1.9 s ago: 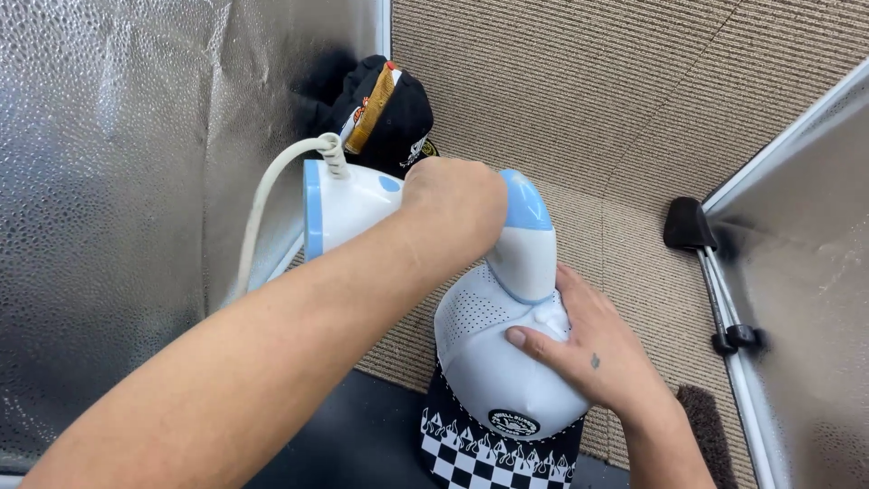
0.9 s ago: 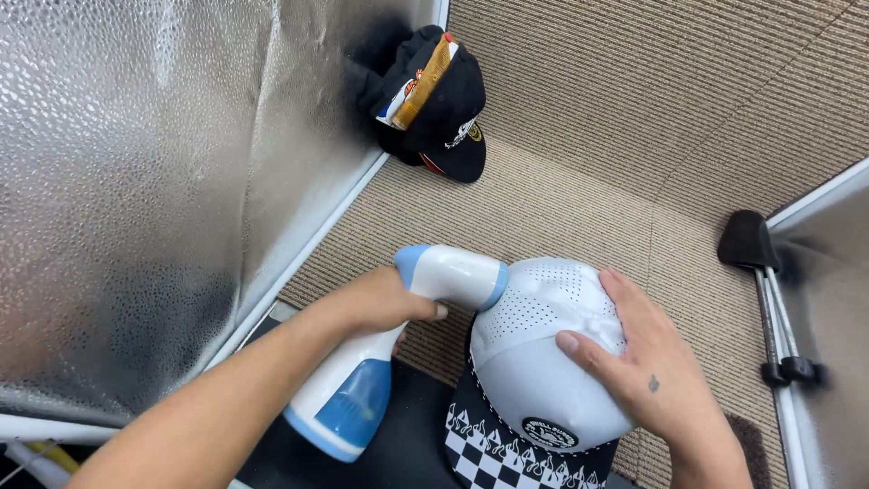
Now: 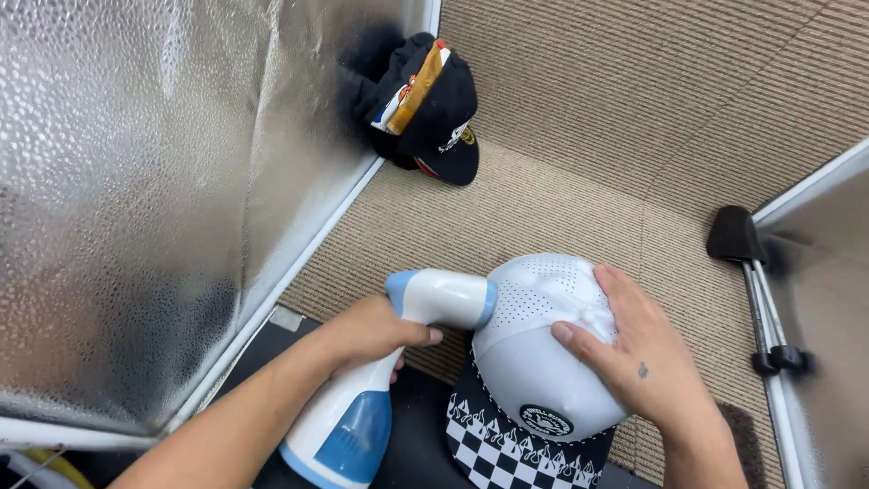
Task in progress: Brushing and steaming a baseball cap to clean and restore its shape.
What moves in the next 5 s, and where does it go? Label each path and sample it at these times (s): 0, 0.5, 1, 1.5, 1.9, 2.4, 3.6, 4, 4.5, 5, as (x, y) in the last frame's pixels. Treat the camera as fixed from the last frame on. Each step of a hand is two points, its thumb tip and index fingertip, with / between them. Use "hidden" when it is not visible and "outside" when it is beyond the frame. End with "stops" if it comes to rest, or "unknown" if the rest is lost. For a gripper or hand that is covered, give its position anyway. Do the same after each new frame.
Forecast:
white and blue handheld steamer: (369, 369) (366, 394) (384, 338) (362, 313) (437, 190) (405, 215) (386, 285) (366, 352) (789, 464) (843, 350)
white cap with checkered brim: (540, 369) (545, 376) (547, 374) (544, 373) (544, 372) (541, 367) (538, 365) (546, 383) (546, 383) (555, 390)
left hand: (438, 340)/(419, 334) (431, 364)/(415, 356) (447, 310)/(430, 304) (424, 307)/(413, 271) (511, 218)/(515, 212) (432, 244)/(420, 211) (442, 275)/(428, 264) (394, 363)/(387, 338) outside/(815, 376) (617, 363)/(580, 291)
right hand: (557, 322)/(598, 263) (557, 322)/(596, 265) (550, 325)/(594, 265) (549, 331)/(590, 263) (549, 332)/(578, 260) (548, 329)/(601, 258) (547, 324)/(605, 255) (665, 327)/(680, 288) (701, 483)/(751, 391) (789, 342)/(814, 300)

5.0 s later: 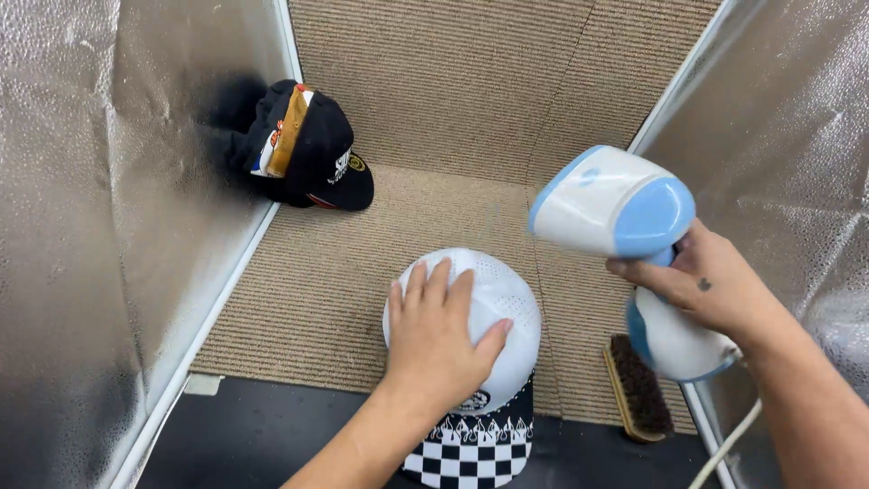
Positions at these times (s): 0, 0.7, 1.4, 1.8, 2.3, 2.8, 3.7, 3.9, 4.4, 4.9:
white and blue handheld steamer: (654, 261) (606, 255) (611, 234) (605, 238) (614, 249) (669, 309) (663, 433) (645, 427) (593, 463) (592, 441)
left hand: (506, 325)/(466, 273) (504, 339)/(443, 253) (503, 340)/(441, 253) (504, 338)/(436, 253) (501, 334)/(434, 249) (500, 333)/(436, 246) (499, 329)/(439, 245) (493, 331)/(437, 246) (487, 303)/(443, 234) (484, 308)/(442, 235)
right hand: (618, 266)/(630, 229) (586, 279)/(583, 264) (566, 259)/(578, 243) (558, 258)/(563, 240) (556, 260)/(576, 251) (612, 318)/(621, 300) (593, 383)/(632, 423) (586, 364)/(603, 390) (565, 412)/(571, 468) (578, 401)/(554, 422)

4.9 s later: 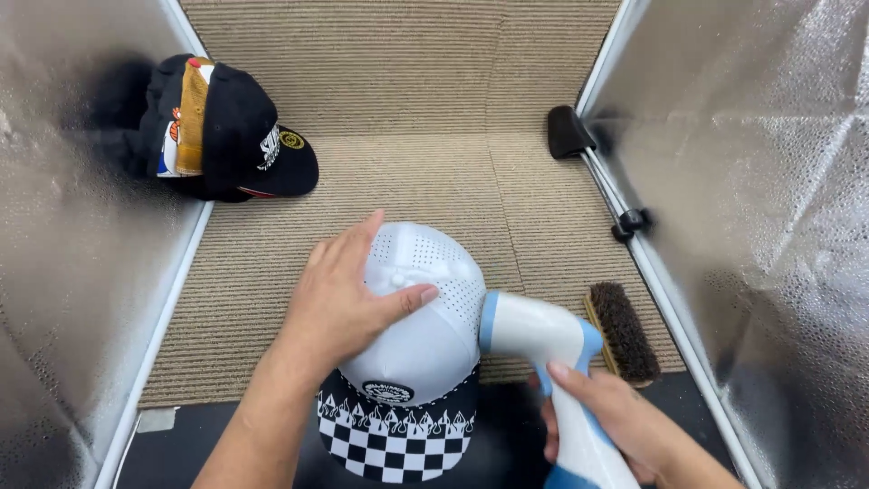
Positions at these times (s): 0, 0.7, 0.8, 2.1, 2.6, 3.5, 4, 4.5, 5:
white and blue handheld steamer: (570, 405) (569, 414) (572, 403) (571, 295) (604, 387) (580, 394) (577, 413) (591, 382) (585, 358)
left hand: (432, 290)/(378, 211) (434, 289)/(378, 207) (433, 289)/(379, 208) (418, 300)/(379, 202) (421, 298)/(378, 204) (441, 297)/(404, 195) (437, 299)/(407, 194) (433, 313)/(407, 199) (436, 308)/(409, 200)
right hand: (551, 366)/(531, 389) (547, 386)/(547, 444) (549, 358)/(532, 382) (476, 260)/(540, 277) (557, 374)/(590, 413) (560, 359)/(549, 393) (559, 379)/(538, 404) (568, 346)/(579, 399) (553, 297)/(539, 330)

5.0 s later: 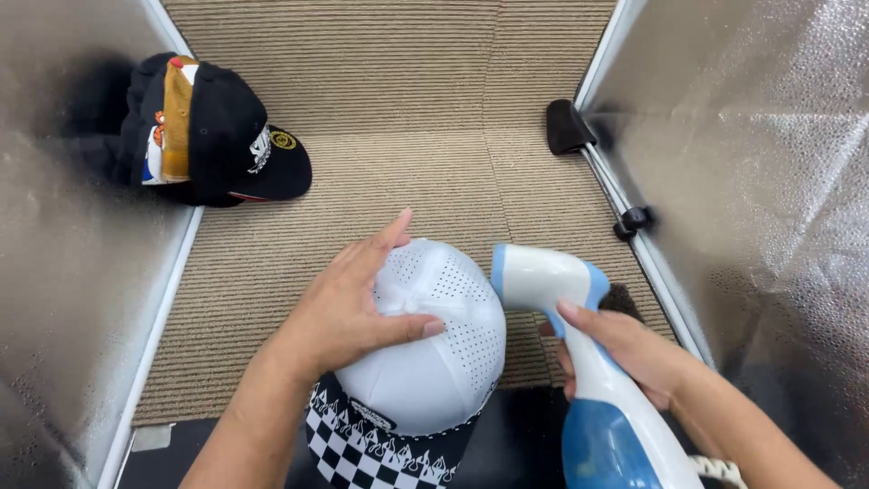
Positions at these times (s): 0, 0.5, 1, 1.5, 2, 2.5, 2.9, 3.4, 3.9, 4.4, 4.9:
white and blue handheld steamer: (592, 367) (628, 421) (615, 396) (458, 432) (273, 416) (262, 365) (341, 324) (343, 303) (280, 419) (356, 450) (354, 441)
white cap with checkered brim: (411, 364) (408, 370) (441, 327) (439, 337) (439, 337) (448, 330) (451, 329) (452, 341) (448, 329) stops
left hand: (440, 326)/(408, 209) (332, 303)/(294, 259) (365, 391)/(358, 385) outside/(404, 401) (296, 432)/(276, 381) (348, 362)/(326, 310) (435, 339)/(451, 340) (447, 374)/(455, 326) (328, 407)/(277, 389) (379, 413)/(389, 434) (375, 406)/(384, 415)
right hand: (559, 305)/(543, 337) (633, 389)/(578, 393) (641, 384)/(565, 355) (487, 421)/(478, 353) (520, 325)/(500, 281) (450, 216)/(432, 204) (455, 214)/(433, 207) (456, 225)/(432, 212) (450, 221)/(432, 222) (418, 213)/(418, 218) (417, 215)/(420, 224)

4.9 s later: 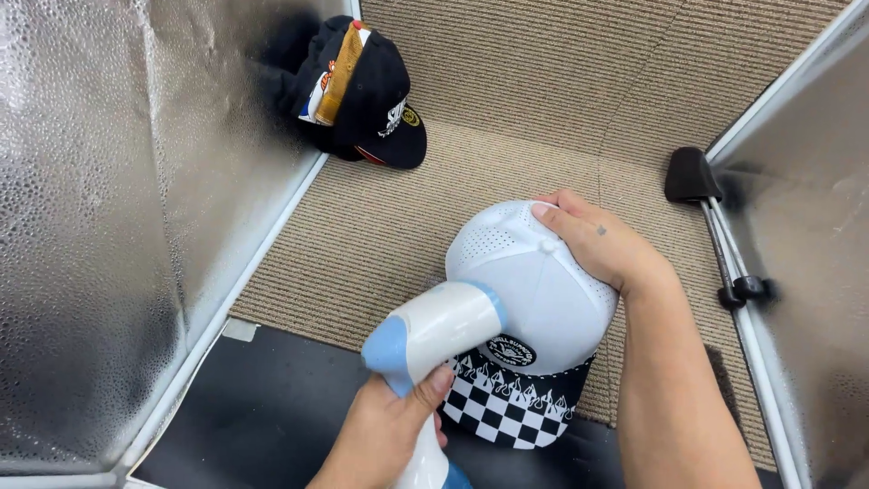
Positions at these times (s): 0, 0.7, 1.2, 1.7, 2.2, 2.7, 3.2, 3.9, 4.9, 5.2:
white and blue handheld steamer: (414, 397) (417, 407) (408, 401) (366, 296) (487, 326) (502, 356) (278, 363) (323, 432) (330, 416) (262, 408)
white cap with checkered brim: (524, 322) (525, 324) (524, 324) (523, 326) (519, 293) (527, 292) (520, 321) (516, 319) (517, 316) (520, 324)
left hand: (446, 370)/(444, 386) (453, 391)/(451, 411) (447, 379)/(445, 397) (399, 321)/(381, 274) (596, 339)/(584, 294) (613, 376)/(602, 311) (383, 374)/(356, 328) (392, 448)/(390, 416) (424, 414)/(427, 414) (343, 409)/(348, 389)
right hand: (538, 207)/(532, 220) (536, 208)/(537, 231) (540, 208)/(534, 224) (543, 208)/(534, 215) (554, 211)/(535, 205) (557, 211)/(538, 203) (582, 198)/(591, 236) (581, 378)/(576, 367) (589, 373)/(584, 368) (599, 373)/(590, 356)

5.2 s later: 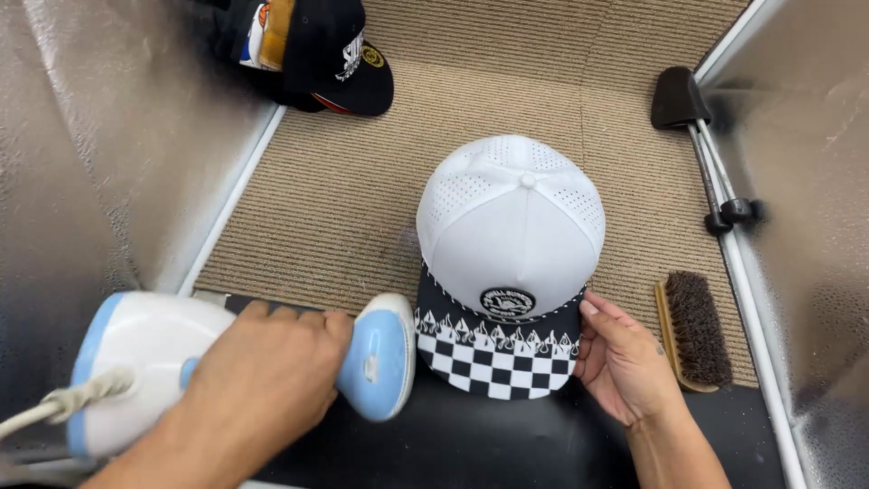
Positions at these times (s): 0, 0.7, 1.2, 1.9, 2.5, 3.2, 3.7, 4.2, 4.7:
white and blue handheld steamer: (238, 367) (380, 397) (281, 164) (344, 106) (238, 137) (233, 149) stops
white cap with checkered brim: (506, 266) (511, 269) (491, 273) (491, 268) (489, 272) (495, 270) stops
wooden brush with dark bristles: (694, 330) (694, 330) (694, 330) (694, 330) (694, 330) (694, 330) (694, 330) (696, 338) (688, 244)
left hand: (323, 363)/(328, 342) (445, 415)/(445, 379) (364, 185)/(336, 127) (395, 137)/(397, 122) (267, 106)/(220, 80) (269, 131)/(189, 123) (430, 292)/(423, 268) stops
right hand: (586, 308)/(577, 293) (580, 317)/(582, 288) (506, 232)/(547, 169) (499, 242)/(545, 163) (501, 236)/(548, 160) (528, 216)/(564, 160) (568, 185)/(558, 154) (651, 263)/(690, 249) (710, 295)/(705, 263)

